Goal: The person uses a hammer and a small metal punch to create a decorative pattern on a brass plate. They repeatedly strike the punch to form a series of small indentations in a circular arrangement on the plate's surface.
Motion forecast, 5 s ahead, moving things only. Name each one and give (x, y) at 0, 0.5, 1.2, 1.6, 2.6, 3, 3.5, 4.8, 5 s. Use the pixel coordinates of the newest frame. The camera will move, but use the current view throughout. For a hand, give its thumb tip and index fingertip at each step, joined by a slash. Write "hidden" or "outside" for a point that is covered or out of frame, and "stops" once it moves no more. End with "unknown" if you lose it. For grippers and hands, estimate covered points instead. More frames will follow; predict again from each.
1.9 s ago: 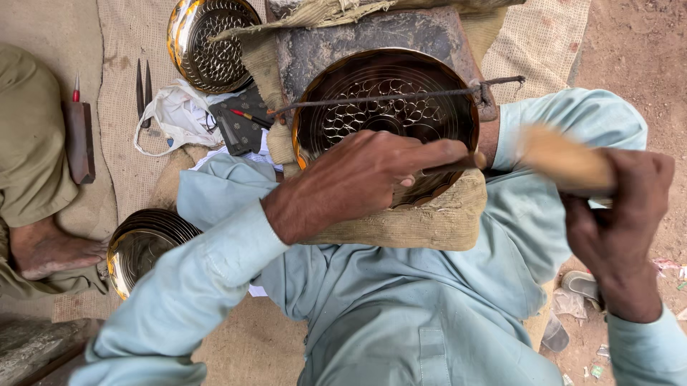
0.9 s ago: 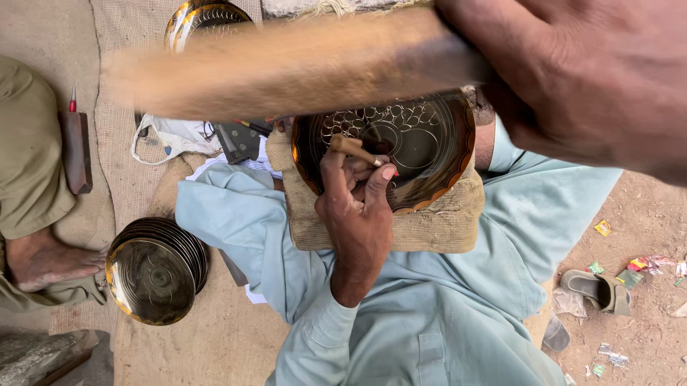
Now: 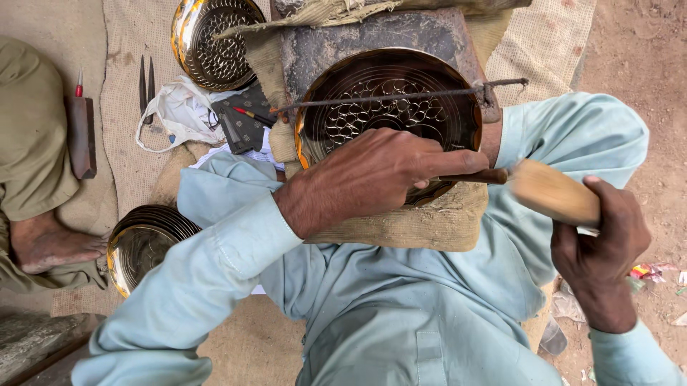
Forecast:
wooden mallet stick: (558, 196) (632, 212) (564, 114) (414, 100) (531, 82) (601, 186) (634, 199) (495, 94) (556, 116)
small punch with wooden handle: (472, 176) (475, 176) (333, 122) (357, 150) (434, 133) (476, 164) (477, 166) (428, 129) (476, 147)
left hand: (427, 175)/(495, 159) (422, 164)/(503, 160) (368, 148)/(340, 111) (387, 159)/(350, 143) (403, 153)/(433, 111) (422, 165)/(494, 141) (407, 181)/(501, 147) (395, 141)/(436, 100) (420, 160)/(493, 121)
right hand: (554, 200)/(592, 187) (549, 210)/(600, 190) (566, 152)/(599, 116) (537, 109)/(512, 40) (563, 142)/(583, 112) (540, 188)/(561, 179) (549, 192)/(592, 178) (571, 130)/(584, 94) (554, 149)/(599, 129)

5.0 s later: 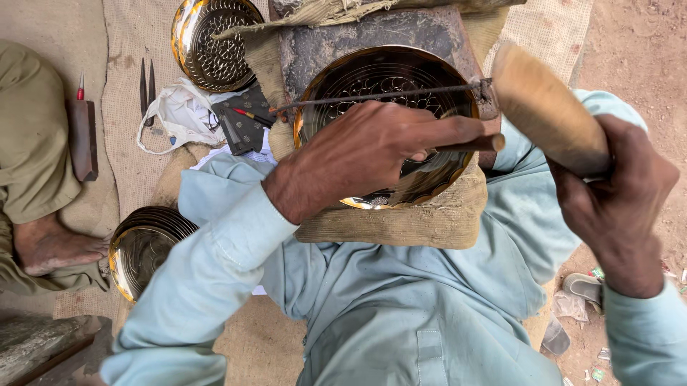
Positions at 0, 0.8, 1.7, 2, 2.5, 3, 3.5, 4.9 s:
wooden mallet stick: (553, 113) (579, 55) (517, 103) (532, 147) (580, 96) (382, 115) (350, 112) (353, 96)
small punch with wooden handle: (472, 144) (393, 115) (405, 144) (441, 169) (411, 149) (349, 165) (343, 163) (339, 161)
left hand: (417, 157)/(488, 118) (394, 144)/(391, 97) (395, 171)/(415, 118) (395, 179)/(450, 151) (388, 165)/(418, 124) (363, 171)/(336, 148) (364, 167)/(327, 148) (373, 167)/(333, 152)
right hand: (551, 145)/(595, 125) (526, 113)/(553, 62) (486, 181)/(520, 157) (521, 182)/(554, 165) (528, 159)/(550, 131) (482, 111)/(456, 59) (464, 94)/(434, 44) (461, 85)/(431, 29)

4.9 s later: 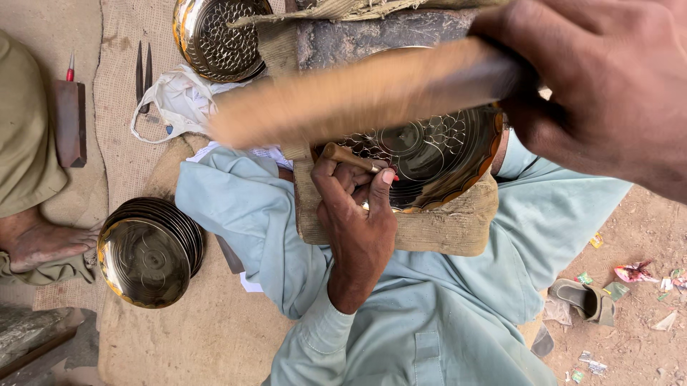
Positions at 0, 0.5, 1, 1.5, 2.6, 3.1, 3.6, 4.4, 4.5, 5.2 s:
wooden mallet stick: (381, 94) (392, 55) (520, 131) (571, 161) (531, 145) (525, 140) (452, 84) (374, 128) (337, 131) (404, 187)
small punch with wooden handle: (354, 160) (376, 147) (440, 157) (463, 165) (464, 166) (441, 159) (375, 142) (359, 171) (346, 175) (355, 217)
left hand: (389, 169)/(348, 150) (398, 170)/(368, 135) (416, 173)/(454, 120) (419, 173)/(475, 136) (422, 169)/(480, 144) (407, 165)/(465, 125) (387, 167)/(371, 124) (367, 173)/(347, 155) (360, 183)/(344, 165) (358, 224)/(365, 190)
right hand: (495, 92)/(474, 31) (536, 94)/(514, 44) (566, 154)/(597, 126) (544, 178)/(576, 165) (536, 174)/(560, 149) (544, 164)/(578, 130) (542, 117)/(518, 63) (470, 119)/(471, 72) (460, 135)/(458, 94) (471, 213)/(467, 182)

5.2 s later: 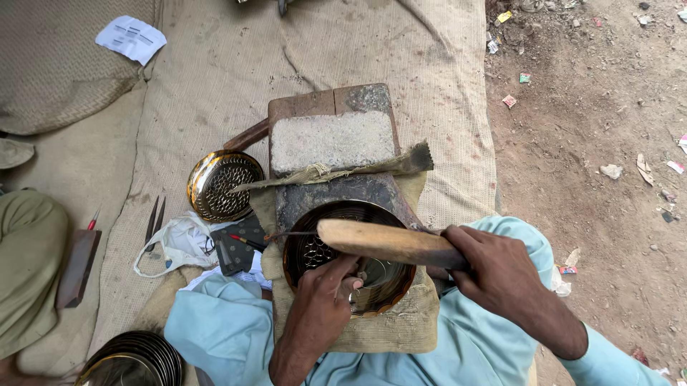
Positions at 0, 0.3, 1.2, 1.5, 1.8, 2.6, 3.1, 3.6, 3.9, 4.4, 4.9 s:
wooden mallet stick: (397, 244) (454, 170) (417, 171) (452, 129) (385, 173) (351, 157) (447, 185) (499, 243) (475, 182) (417, 159) (387, 158)
small punch with wooden handle: (353, 270) (333, 205) (388, 204) (392, 195) (363, 209) (364, 201) (393, 205) (447, 230) (391, 191) (394, 193) (364, 201)
left hand: (356, 277)/(361, 246) (355, 223)/(333, 192) (386, 212)/(386, 169) (389, 219)/(391, 176) (380, 219)/(353, 188) (385, 214)/(359, 187) (388, 216)/(405, 174) (397, 232)/(454, 210) (398, 213)/(393, 171) (398, 213)/(393, 171) (379, 217)/(361, 184)
right hand: (458, 268)/(452, 239) (477, 227)/(485, 192) (498, 181)/(494, 145) (496, 187)/(493, 148) (467, 171)/(456, 132) (464, 177)/(441, 133) (516, 216)/(521, 181) (508, 248)/(519, 223) (520, 218)/(523, 180) (496, 169)/(492, 131) (473, 161)/(461, 120)

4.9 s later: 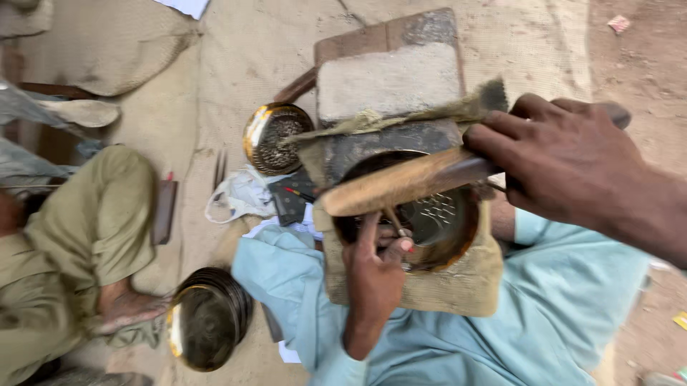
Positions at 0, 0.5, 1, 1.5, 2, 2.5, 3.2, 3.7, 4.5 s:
wooden mallet stick: (419, 179) (424, 162) (428, 166) (422, 189) (410, 192) (480, 189) (589, 227) (476, 124) (386, 170)
small punch with wooden handle: (395, 222) (410, 218) (407, 219) (397, 227) (400, 228) (429, 223) (472, 238) (405, 217) (401, 225)
left hand: (411, 238)/(392, 205) (431, 236)/(408, 214) (429, 237)/(406, 215) (415, 235)/(392, 219) (422, 236)/(389, 213) (433, 239)/(425, 198) (442, 247)/(478, 216) (425, 237)/(402, 202) (430, 239)/(407, 222)
right hand: (510, 181)/(495, 140) (459, 189)/(450, 138) (465, 187)/(453, 149) (505, 185)/(488, 140) (485, 188)/(470, 151) (571, 204)/(562, 169) (579, 244)/(597, 217) (550, 172)/(537, 133) (487, 178)/(465, 129)

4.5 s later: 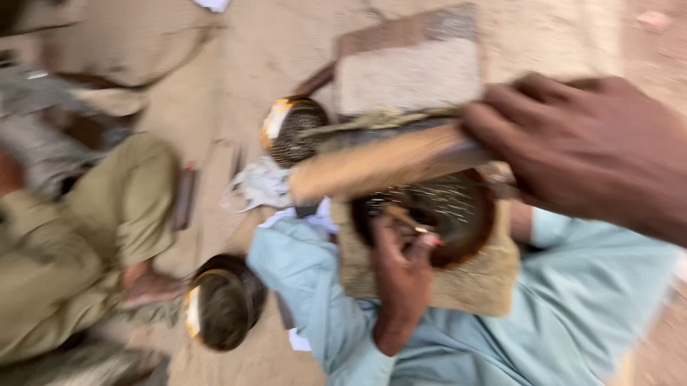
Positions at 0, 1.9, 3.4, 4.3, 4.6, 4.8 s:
wooden mallet stick: (392, 163) hidden (596, 204) (466, 162) (570, 188) (592, 256)
small punch with wooden handle: (406, 219) (481, 182) (487, 201) (424, 200) (467, 202) (508, 237)
left hand: (436, 234)/(412, 216) (481, 213)/(478, 156) (452, 203)/(513, 181) (437, 205)/(419, 186) (449, 207)/(503, 179) (462, 217)/(538, 227)
right hand: (496, 172)/(475, 121) (486, 249)/(509, 217) (634, 251)/(670, 226) (615, 152)/(578, 126) (640, 222)/(652, 194) (603, 266)/(634, 259)

